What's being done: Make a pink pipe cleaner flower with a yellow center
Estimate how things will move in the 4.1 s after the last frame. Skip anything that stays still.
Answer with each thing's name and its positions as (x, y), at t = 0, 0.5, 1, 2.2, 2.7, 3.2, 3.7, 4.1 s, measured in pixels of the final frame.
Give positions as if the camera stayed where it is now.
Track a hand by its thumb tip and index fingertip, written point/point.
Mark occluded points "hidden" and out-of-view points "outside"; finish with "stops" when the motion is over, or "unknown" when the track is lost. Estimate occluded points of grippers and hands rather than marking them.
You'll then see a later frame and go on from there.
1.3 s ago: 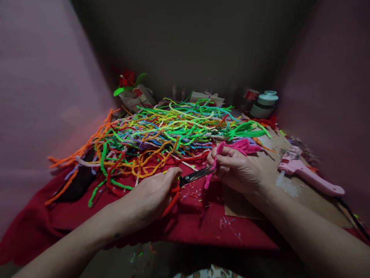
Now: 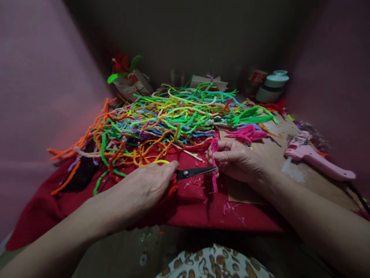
scissors with red and yellow handles: (182, 175) (177, 165) (180, 165) (185, 164) (185, 164) (185, 166) (186, 167) (178, 160)
pink pipe cleaner petal: (214, 161) (213, 151) (217, 142) (221, 137) (220, 137) (220, 138) (219, 139) (216, 141)
left hand: (163, 180)/(173, 180) (163, 172)/(173, 159) (166, 176)/(176, 164) (172, 178)/(179, 162) (174, 178)/(181, 163) unknown
right hand: (214, 157)/(214, 156) (218, 147)/(217, 144) (216, 145)/(218, 143) (216, 140)/(216, 140) (215, 139)/(216, 141) (215, 141)/(214, 142) stops

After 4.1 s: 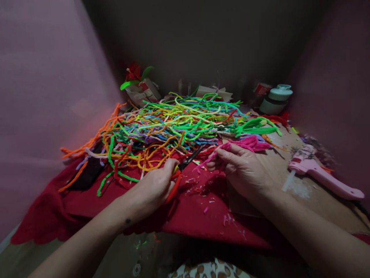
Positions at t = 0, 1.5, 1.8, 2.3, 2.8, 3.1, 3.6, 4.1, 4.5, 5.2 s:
scissors with red and yellow handles: (182, 166) (161, 164) stops
pink pipe cleaner petal: (220, 151) (212, 157) (213, 155) (216, 156) (213, 159) (213, 159) (211, 158) (211, 160) stops
left hand: (174, 179)/(178, 172) (217, 157)/(208, 166) (215, 159)/(207, 169) (208, 166)/(219, 167) (210, 176)/(216, 176) (208, 169)/(215, 162) (207, 173)/(204, 166) (212, 162)/(208, 162) (210, 163)/(209, 165) (215, 165)/(206, 164)
right hand: (218, 150)/(217, 153) (213, 155)/(218, 165) (214, 153)/(216, 158) (217, 150)/(220, 156) (213, 155)/(213, 161) (212, 156)/(214, 162) (212, 156)/(215, 162) (210, 159)/(212, 167) stops

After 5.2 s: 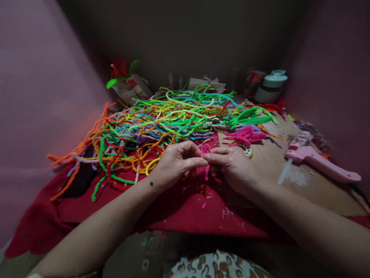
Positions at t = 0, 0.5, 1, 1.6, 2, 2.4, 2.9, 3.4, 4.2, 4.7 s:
pink pipe cleaner petal: (205, 158) (205, 156) (210, 160) (205, 152) (201, 149) (201, 149) (200, 152) (200, 152) (202, 151) (204, 151)
left hand: (209, 161)/(201, 160) (211, 166)/(207, 158) (213, 172)/(207, 163) (205, 156)/(202, 158) (201, 156)/(197, 158) (204, 160)/(200, 160) (203, 162)/(201, 162) (204, 164)/(203, 161) (201, 161)/(206, 161) (204, 159)/(202, 163)
right hand: (204, 155)/(208, 164) (204, 152)/(207, 164) (210, 145)/(213, 156) (204, 158)/(206, 160) (206, 154)/(207, 157) (206, 150)/(206, 151) (207, 159)/(203, 161) (208, 158)/(202, 159) (207, 158)/(205, 164) (204, 151)/(203, 153)

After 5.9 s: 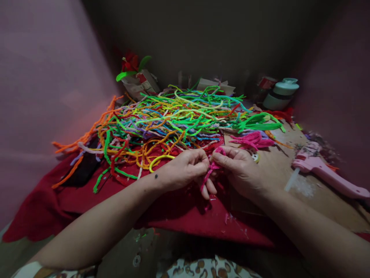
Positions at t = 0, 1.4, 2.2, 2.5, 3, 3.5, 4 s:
pink pipe cleaner petal: (213, 164) (210, 160) (208, 159) (205, 164) (203, 163) (206, 160) (204, 156)
left hand: (217, 165)/(210, 170) (211, 162)/(206, 166) (211, 159)/(211, 158) (209, 154)/(208, 157) (208, 155)/(202, 160) (209, 155)/(204, 161) (210, 158)/(209, 161)
right hand: (213, 155)/(215, 165) (212, 156)/(213, 158) (208, 160)/(208, 164) (206, 163)/(205, 171) (205, 165)/(204, 172) (208, 164)/(210, 172) (209, 159)/(215, 173)

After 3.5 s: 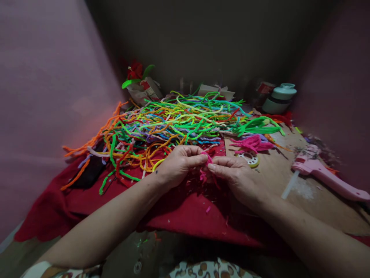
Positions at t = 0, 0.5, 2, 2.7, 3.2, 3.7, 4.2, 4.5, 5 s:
pink pipe cleaner petal: (206, 163) (205, 159) (208, 162) (207, 163) (207, 164) (206, 162) (207, 169) (204, 172) (207, 166)
left hand: (210, 158)/(205, 163) (211, 160)/(209, 163) (211, 156)/(209, 158) (214, 161)/(209, 163) (211, 161)/(208, 164) (210, 161)/(210, 161) (207, 165)/(207, 169) (207, 165)/(208, 168) (211, 160)/(207, 163)
right hand: (208, 167)/(210, 174) (210, 161)/(215, 175) (210, 163)/(212, 177) (209, 164)/(210, 169) (208, 165)/(210, 167) (206, 167)/(208, 172) (204, 172)/(206, 176) (203, 171)/(206, 178) (204, 171)/(208, 181)

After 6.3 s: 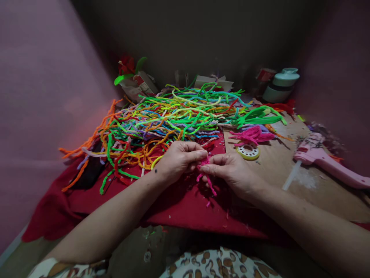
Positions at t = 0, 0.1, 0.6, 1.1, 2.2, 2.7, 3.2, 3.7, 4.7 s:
pink pipe cleaner petal: (205, 165) (206, 165) (213, 155) (216, 155) (218, 145) (214, 142) (211, 149) (210, 161) (211, 154)
left hand: (209, 153)/(205, 161) (210, 152)/(203, 160) (207, 160)/(202, 167) (207, 162)/(204, 162) (222, 165)/(214, 167) (210, 139)/(207, 146) (213, 146)/(212, 147) (215, 150)/(214, 155) (211, 152)/(210, 157)
right hand: (201, 168)/(206, 178) (201, 168)/(207, 178) (209, 155)/(220, 166) (210, 154)/(217, 167) (214, 147)/(217, 156) (213, 146)/(215, 150) (210, 156)/(212, 160) (208, 165)/(211, 167) (211, 156)/(214, 165)

